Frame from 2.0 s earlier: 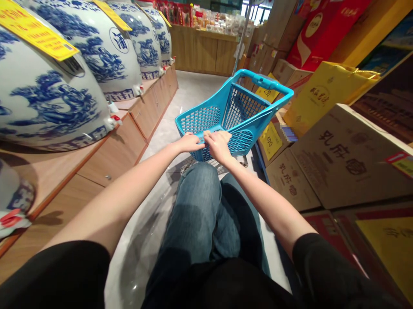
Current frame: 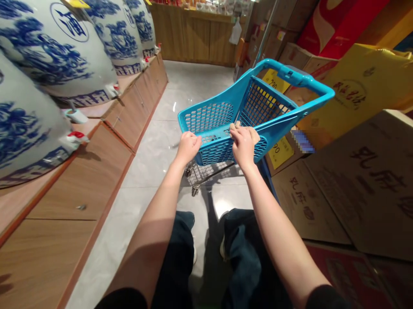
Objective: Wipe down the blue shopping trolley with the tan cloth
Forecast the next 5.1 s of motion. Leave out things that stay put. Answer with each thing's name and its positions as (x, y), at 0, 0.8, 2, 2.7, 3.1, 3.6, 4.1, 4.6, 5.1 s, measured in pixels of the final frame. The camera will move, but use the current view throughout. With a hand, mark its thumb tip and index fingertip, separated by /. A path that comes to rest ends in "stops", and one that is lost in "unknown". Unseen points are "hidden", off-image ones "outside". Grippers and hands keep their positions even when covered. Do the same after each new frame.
blue shopping trolley: (244, 118) (244, 116) (244, 114) (243, 112) (241, 112) (241, 112) (236, 113) stops
tan cloth: (250, 132) (219, 138) (235, 132) (255, 129) (252, 122) (243, 123) (244, 124) (262, 123) (265, 120)
left hand: (200, 137)/(201, 148) (199, 136)/(199, 145) (207, 138)/(209, 145) (207, 137)/(214, 136) (202, 135)/(209, 135) (217, 138)/(220, 132) (210, 129)/(208, 134) (207, 131)/(205, 136) (206, 135)/(209, 136)
right hand: (234, 140)/(224, 132) (210, 146)/(199, 139) (234, 139)/(224, 129) (242, 137)/(233, 126) (245, 134)/(236, 123) (242, 134)/(232, 123) (246, 133)/(236, 123) (253, 131)/(244, 122) (257, 129)/(247, 122)

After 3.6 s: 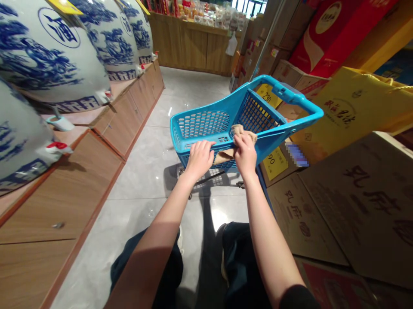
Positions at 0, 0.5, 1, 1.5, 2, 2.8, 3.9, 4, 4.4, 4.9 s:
tan cloth: (240, 137) (240, 139) (259, 138) (262, 136) (268, 135) (257, 138) (252, 136) (256, 134) (259, 136) (247, 137)
left hand: (213, 152)/(216, 145) (206, 143)/(204, 147) (203, 145)/(201, 150) (202, 149)/(205, 149) (201, 149)/(203, 152) (202, 150)/(203, 150) (188, 147)/(191, 157) stops
right hand: (239, 148)/(229, 137) (243, 147)/(233, 137) (250, 146)/(241, 137) (254, 144)/(244, 137) (259, 146)/(251, 136) (254, 154)/(244, 141) (243, 152)/(238, 145) (249, 153)/(244, 144) (252, 149)/(248, 144) (250, 150)/(244, 147)

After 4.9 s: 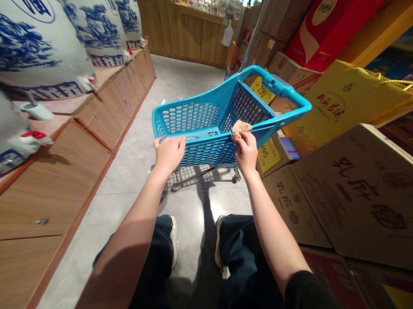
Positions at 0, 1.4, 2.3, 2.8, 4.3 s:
tan cloth: (241, 130) (194, 139) (172, 147) (195, 160) (242, 140)
left hand: (183, 140)/(185, 150) (166, 136)/(176, 146) (165, 140)/(176, 141) (190, 147)/(190, 133) (203, 141)/(205, 140)
right hand: (244, 143)/(238, 139) (197, 156)/(185, 151) (181, 166)/(164, 160) (200, 143)/(196, 137) (244, 140)/(247, 135)

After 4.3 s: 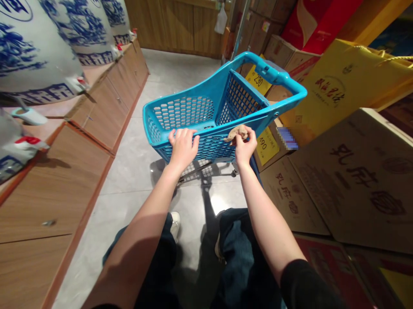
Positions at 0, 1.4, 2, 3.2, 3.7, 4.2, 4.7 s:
tan cloth: (237, 133) (220, 139) (205, 143) (235, 147) (234, 147) (238, 139) (242, 134)
right hand: (240, 133)/(243, 127) (220, 135)/(224, 138) (210, 139)/(214, 141) (243, 143)/(243, 140) (243, 144)/(242, 141) (249, 138)/(248, 135) (249, 131)/(251, 134)

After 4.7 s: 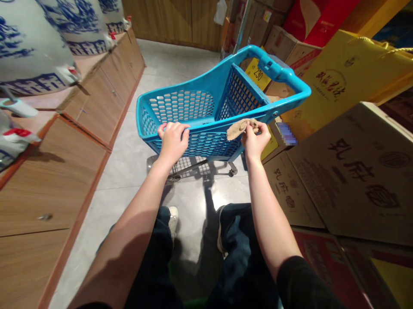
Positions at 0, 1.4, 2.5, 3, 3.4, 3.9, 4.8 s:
tan cloth: (240, 129) (239, 131) (241, 131) (238, 136) (231, 143) (229, 132) (216, 142)
right hand: (248, 125)/(249, 128) (244, 130)/(242, 126) (247, 130)/(249, 124) (247, 134)/(245, 132) (239, 144)/(238, 145) (237, 139)/(237, 140) (222, 144)/(221, 143)

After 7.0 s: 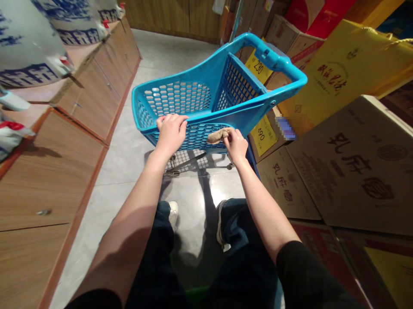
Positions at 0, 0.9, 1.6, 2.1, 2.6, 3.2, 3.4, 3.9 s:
tan cloth: (219, 136) (228, 138) (226, 137) (220, 152) (228, 144) (228, 152) (230, 145) (231, 145)
right hand: (226, 136)/(225, 134) (235, 137)/(235, 135) (235, 139)/(235, 136) (227, 148)/(229, 149) (234, 144)/(234, 143) (233, 149)/(233, 148) (235, 145)/(234, 145) (235, 144)/(233, 144)

